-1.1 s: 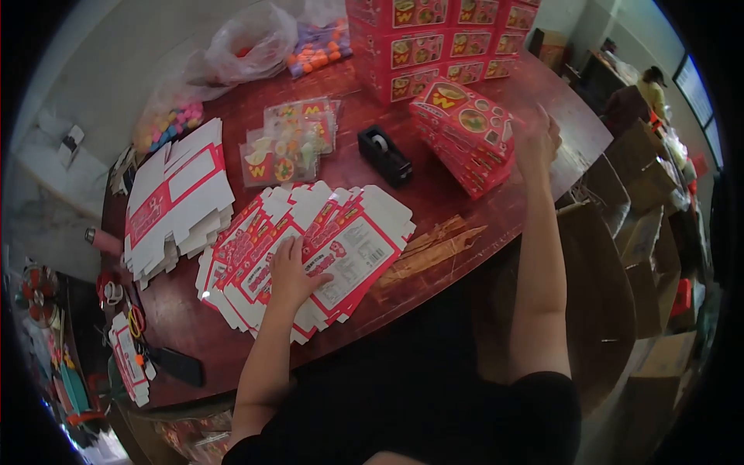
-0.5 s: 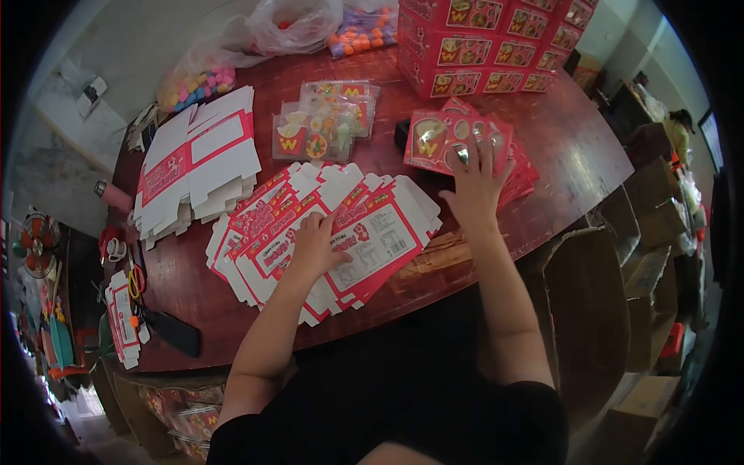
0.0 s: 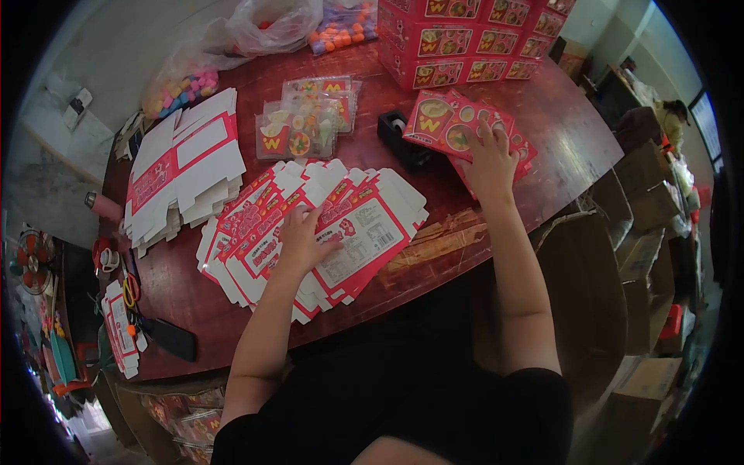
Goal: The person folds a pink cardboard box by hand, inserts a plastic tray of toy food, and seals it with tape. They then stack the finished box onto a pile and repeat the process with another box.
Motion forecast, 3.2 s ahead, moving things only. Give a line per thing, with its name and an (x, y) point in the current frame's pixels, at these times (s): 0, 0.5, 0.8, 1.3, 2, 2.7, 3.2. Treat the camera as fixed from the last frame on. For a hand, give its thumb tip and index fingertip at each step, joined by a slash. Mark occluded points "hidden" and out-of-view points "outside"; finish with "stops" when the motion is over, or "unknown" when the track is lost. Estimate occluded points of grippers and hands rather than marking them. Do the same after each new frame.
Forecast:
stack of pink toy food boxes: (465, 133) (481, 136) (475, 152) (473, 157) (503, 119) (492, 147) (522, 139)
left hand: (335, 244)/(319, 206) (468, 137)/(487, 147) (471, 151)/(472, 154) (466, 151)/(472, 157) (513, 106)/(502, 105) (507, 126)/(504, 141) (542, 117)/(534, 133)
right hand: (464, 163)/(470, 132) (489, 152)/(499, 131) (533, 122)/(538, 121) (512, 150)/(519, 140) (538, 135)/(531, 126) (525, 173)/(524, 163) (531, 167)/(530, 161)

